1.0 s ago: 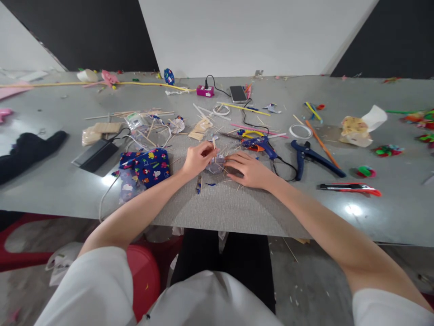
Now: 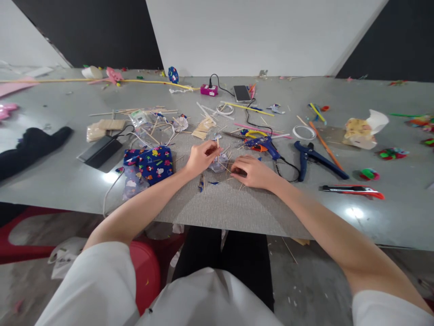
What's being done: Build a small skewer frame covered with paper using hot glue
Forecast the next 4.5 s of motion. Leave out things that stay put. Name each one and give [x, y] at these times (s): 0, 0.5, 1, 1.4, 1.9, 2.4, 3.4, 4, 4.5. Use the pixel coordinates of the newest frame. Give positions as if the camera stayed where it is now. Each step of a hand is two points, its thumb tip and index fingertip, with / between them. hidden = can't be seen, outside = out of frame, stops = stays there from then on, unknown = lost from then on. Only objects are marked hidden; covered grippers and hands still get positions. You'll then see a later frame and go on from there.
right hand: [231, 175]/[233, 175] [232, 174]/[228, 172] [231, 174]/[225, 170] stops

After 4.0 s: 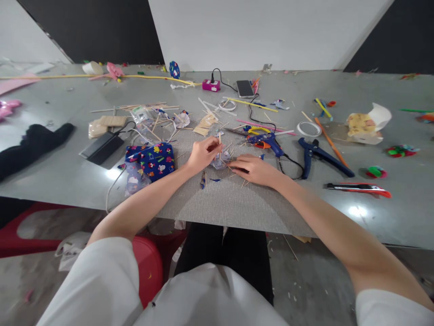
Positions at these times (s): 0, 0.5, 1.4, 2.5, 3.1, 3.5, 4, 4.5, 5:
skewer frame with lavender patterned paper: [221, 159] [221, 160] [221, 159] [221, 159] [222, 155] [223, 153] [226, 148] [228, 149] [223, 153]
right hand: [233, 171]/[225, 168] [234, 171]/[225, 168] [234, 171]/[226, 168] [234, 171]/[226, 165] [238, 162]/[235, 160] [239, 159]/[239, 160] [242, 152]/[243, 159] [243, 149]/[243, 155] [241, 156]/[241, 159]

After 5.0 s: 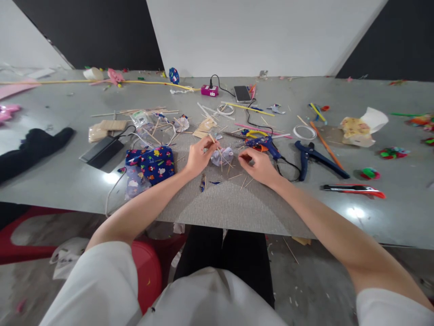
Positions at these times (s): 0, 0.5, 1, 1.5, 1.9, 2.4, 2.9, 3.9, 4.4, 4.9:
blue hot glue gun: [266, 144] [266, 144] [265, 144] [263, 145] [265, 144] [265, 144] [265, 144] [264, 143] [264, 141] [267, 134]
right hand: [239, 159]/[239, 162] [232, 178]/[226, 176] [261, 144]/[268, 139] [256, 146]/[261, 141] [225, 175]/[219, 164] [224, 177]/[219, 167] [225, 176]/[220, 165] [259, 147]/[271, 141] [261, 147]/[271, 143] [265, 141]/[269, 142]

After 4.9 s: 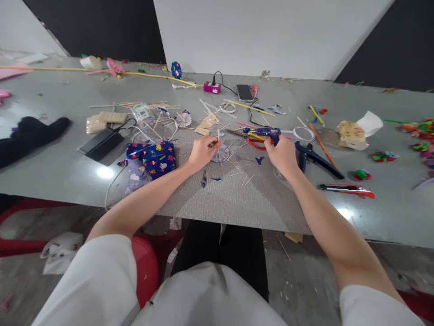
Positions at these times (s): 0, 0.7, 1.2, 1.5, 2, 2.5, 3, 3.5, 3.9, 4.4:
blue hot glue gun: [269, 133] [248, 139] [241, 141] [240, 141] [241, 142] stops
right hand: [267, 140]/[270, 142] [243, 150]/[253, 149] [243, 151]/[246, 148] [243, 152]/[245, 148] [243, 152]/[244, 148] [244, 152]/[244, 148] stops

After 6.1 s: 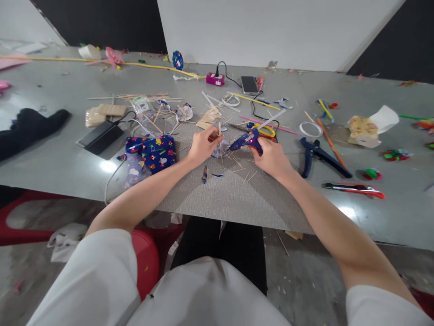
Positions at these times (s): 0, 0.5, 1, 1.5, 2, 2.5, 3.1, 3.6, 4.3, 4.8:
blue hot glue gun: [248, 139] [249, 139] [250, 139] [250, 140] [262, 133] [263, 137] stops
right hand: [251, 148]/[252, 146] [252, 148]/[254, 148] [253, 149]/[254, 148] [252, 149]/[255, 149] [260, 143]/[265, 143] [258, 142]/[271, 135] [241, 151]/[241, 151] [242, 153]/[241, 155] [240, 154]/[239, 157] [240, 156]/[240, 158]

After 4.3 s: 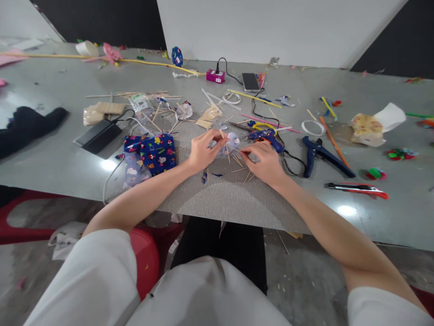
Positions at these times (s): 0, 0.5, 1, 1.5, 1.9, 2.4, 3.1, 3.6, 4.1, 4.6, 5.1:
skewer frame with lavender patterned paper: [229, 143] [229, 143] [232, 147] [235, 151] [235, 152] [235, 153] [235, 154] [234, 152] [232, 151] stops
left hand: [228, 139]/[225, 140] [228, 139]/[225, 140] [229, 140]/[226, 142] [233, 145]/[230, 146] [234, 146]/[230, 147] [234, 148]/[231, 147] [235, 149]/[232, 148] [234, 148]/[231, 147] [233, 146]/[230, 145] stops

